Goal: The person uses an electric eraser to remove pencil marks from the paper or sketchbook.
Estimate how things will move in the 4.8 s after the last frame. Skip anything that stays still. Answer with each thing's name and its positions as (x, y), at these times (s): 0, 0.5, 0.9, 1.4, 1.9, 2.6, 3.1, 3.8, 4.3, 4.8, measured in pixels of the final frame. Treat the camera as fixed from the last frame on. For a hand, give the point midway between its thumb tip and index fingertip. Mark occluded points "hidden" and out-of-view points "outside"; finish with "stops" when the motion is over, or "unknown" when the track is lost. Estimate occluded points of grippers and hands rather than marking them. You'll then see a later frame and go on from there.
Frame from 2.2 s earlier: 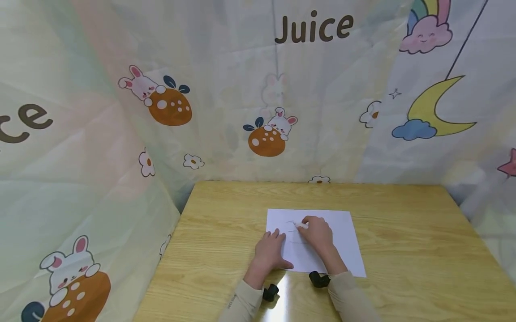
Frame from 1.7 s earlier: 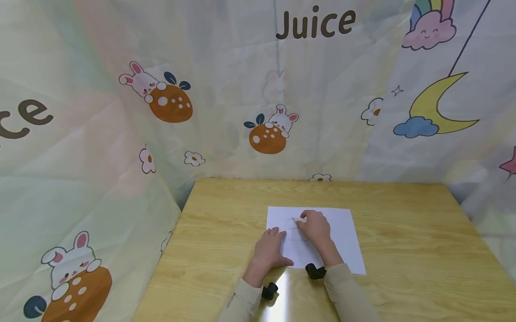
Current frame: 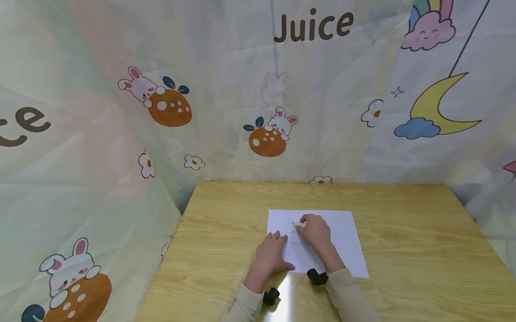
white electric eraser: (300, 224) (299, 223) (300, 225) (297, 223) (294, 224) (295, 226) (295, 223) (299, 226) (299, 223) (336, 224)
right hand: (301, 225) (301, 226) (301, 226) (299, 226) (297, 226) (296, 228) (299, 227) (302, 227) (303, 225) (335, 226)

